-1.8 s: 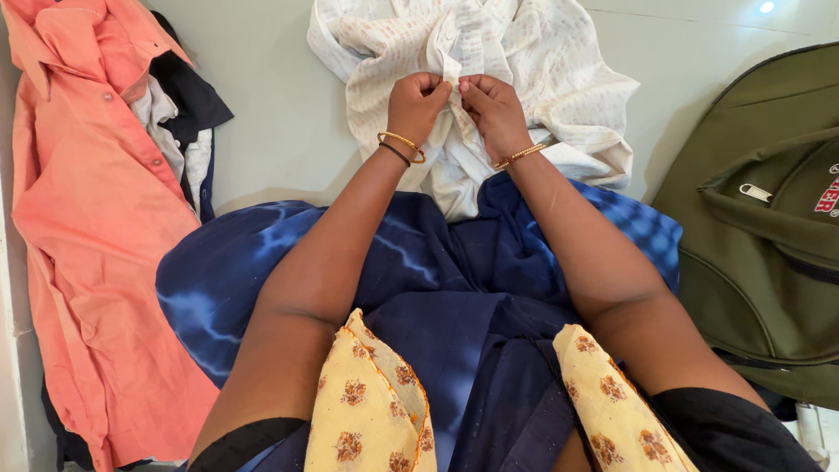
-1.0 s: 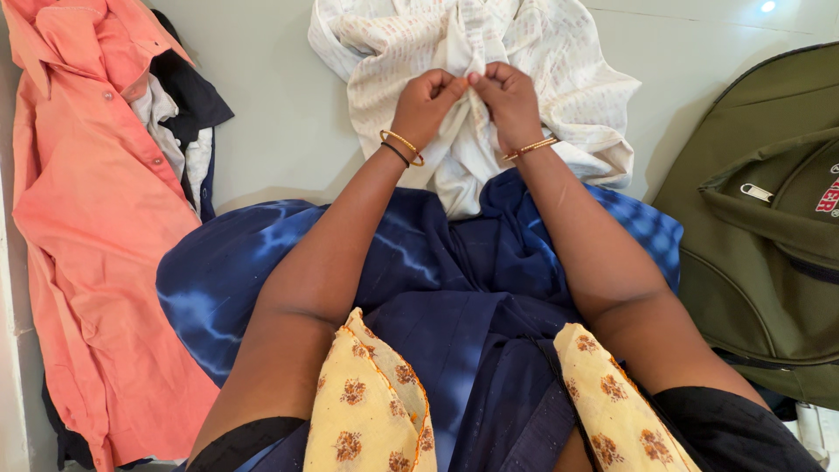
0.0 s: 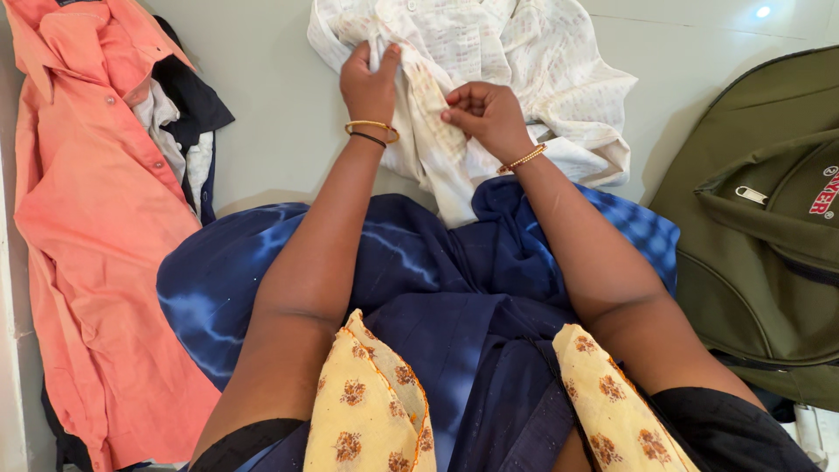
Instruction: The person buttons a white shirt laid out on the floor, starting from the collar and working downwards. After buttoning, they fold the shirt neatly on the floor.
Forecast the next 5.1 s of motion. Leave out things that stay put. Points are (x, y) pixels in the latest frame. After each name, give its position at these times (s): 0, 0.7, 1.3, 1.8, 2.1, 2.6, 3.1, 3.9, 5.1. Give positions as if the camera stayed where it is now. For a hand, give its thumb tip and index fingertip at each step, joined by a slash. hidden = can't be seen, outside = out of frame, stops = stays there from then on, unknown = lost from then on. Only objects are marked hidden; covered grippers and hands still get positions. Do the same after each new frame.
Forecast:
left hand: (399, 46)/(394, 49) (443, 81)/(422, 89) (451, 99)/(447, 92) (451, 88)/(457, 86) (457, 102)/(454, 94) (452, 97)/(438, 98) (458, 98)/(441, 101) (454, 94)/(448, 96) (450, 84)/(445, 100)
right hand: (447, 110)/(450, 103) (447, 108)/(462, 108) (464, 95)/(460, 96) (473, 85)/(471, 87) (467, 90)/(467, 92) (463, 92)/(463, 91) stops

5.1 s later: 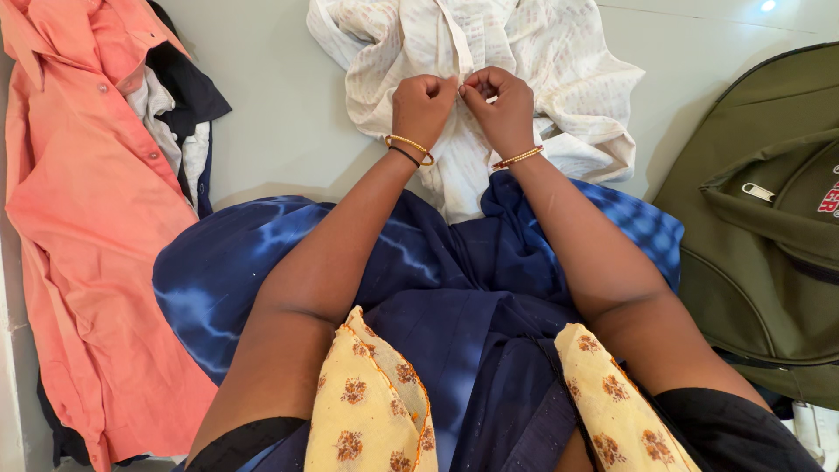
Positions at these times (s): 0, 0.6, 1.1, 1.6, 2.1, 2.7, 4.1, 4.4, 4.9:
white patterned shirt: (469, 66) (470, 67) (469, 67) (469, 65) (469, 64) (467, 65) (500, 76) (494, 81) (477, 76)
left hand: (457, 81)/(450, 97) (454, 77)/(451, 87) (456, 81)/(454, 91) (456, 83)/(453, 86) (451, 83)/(454, 87) (455, 82)/(459, 88) (464, 130)/(465, 120) (485, 106)/(471, 94) (467, 76)/(462, 80)
right hand: (464, 88)/(468, 90) (465, 92)/(466, 87) (463, 93)/(467, 89) (460, 94)/(469, 88) (464, 88)/(468, 82) (469, 78)/(465, 84) (589, 22)/(596, 20) (534, 39)/(547, 31) (489, 76)/(487, 56)

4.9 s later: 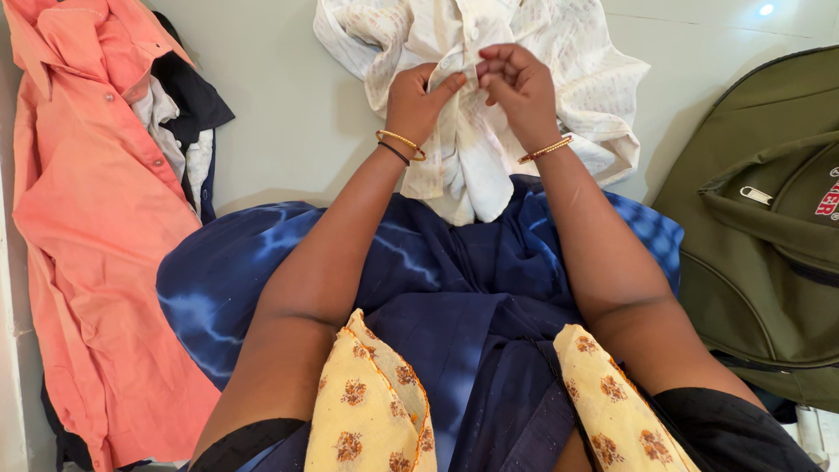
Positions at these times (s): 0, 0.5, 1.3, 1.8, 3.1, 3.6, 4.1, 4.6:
left hand: (462, 77)/(457, 80) (454, 68)/(441, 70) (466, 96)/(460, 91) (452, 95)/(440, 100) (451, 93)/(449, 97) (460, 94)/(447, 108) (458, 90)/(450, 105) (454, 87)/(445, 101)
right hand: (484, 76)/(482, 56) (463, 96)/(467, 99) (470, 91)/(467, 93) (467, 90)/(470, 97) (462, 91)/(461, 94) (459, 101)/(464, 98) stops

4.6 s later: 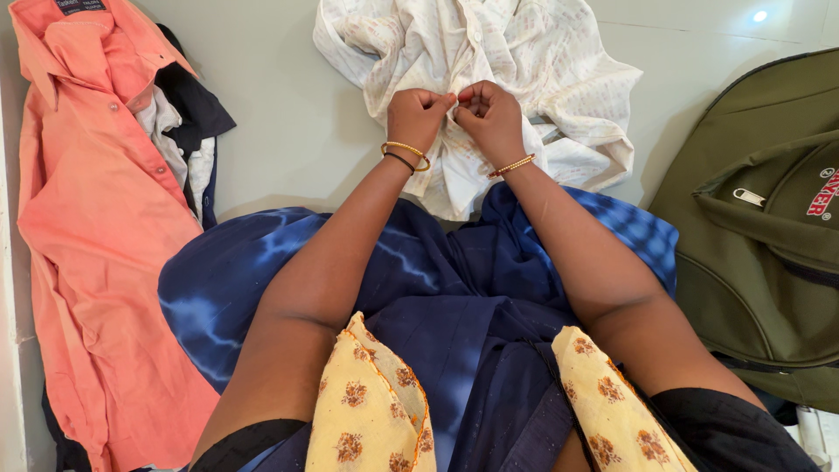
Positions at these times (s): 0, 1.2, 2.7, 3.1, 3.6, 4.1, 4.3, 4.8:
right hand: (457, 109)/(461, 102) (454, 107)/(458, 98) (456, 104)/(474, 87) (458, 104)/(474, 86) (459, 102)/(476, 82) (462, 100)/(470, 86) stops

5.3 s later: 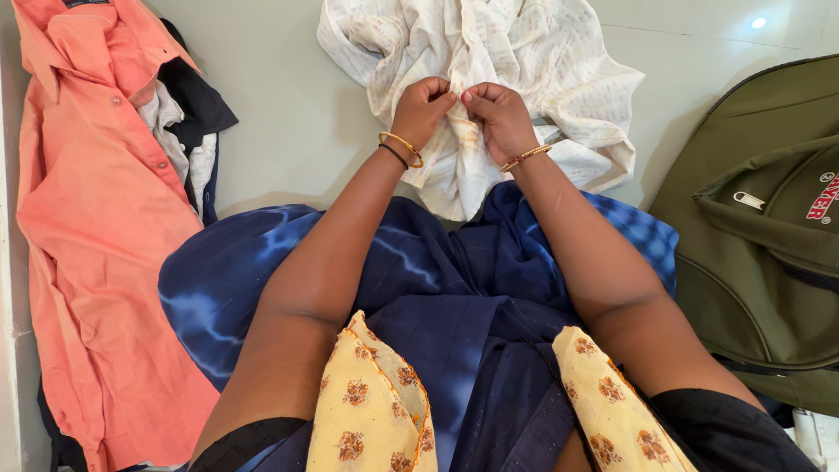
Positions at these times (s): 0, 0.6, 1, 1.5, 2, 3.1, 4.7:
white patterned shirt: (475, 75) (456, 97) (444, 93) (429, 83) (401, 97) (455, 132) (714, 63)
left hand: (452, 96)/(451, 101) (356, 50)/(371, 55) (254, 48)/(254, 50) (431, 77)/(433, 92) (454, 118)/(452, 108) (418, 209)/(413, 177) (392, 109)/(397, 108)
right hand: (465, 97)/(464, 98) (589, 60)/(610, 48) (588, 82)/(605, 84) (428, 154)/(434, 141) (439, 192)/(439, 191) (602, 38)/(611, 10) unknown

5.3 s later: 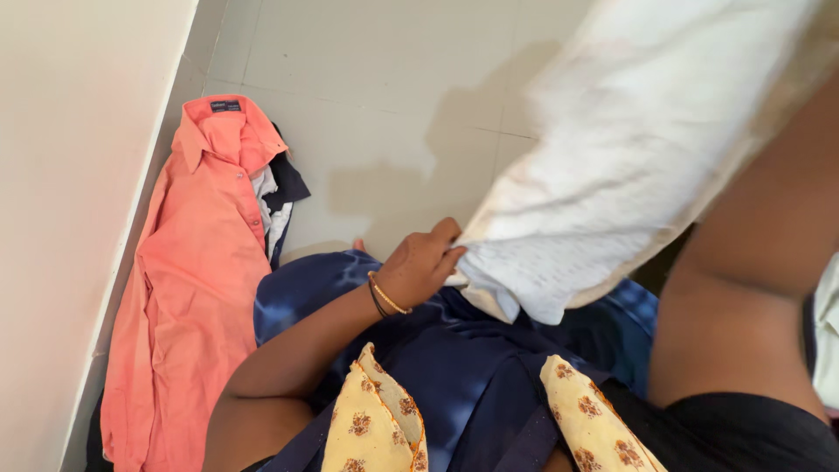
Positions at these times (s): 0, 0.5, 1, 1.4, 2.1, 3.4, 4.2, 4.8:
white patterned shirt: (629, 164) (486, 164) (481, 147) (474, 146) (475, 150) (464, 174) (463, 174) (461, 154)
left hand: (464, 251)/(453, 242) (386, 255)/(381, 247) (433, 282)/(431, 278) (441, 272)/(444, 266) (360, 192)/(356, 191) (425, 254)/(441, 240) (419, 259)/(432, 244) (427, 213)/(428, 209)

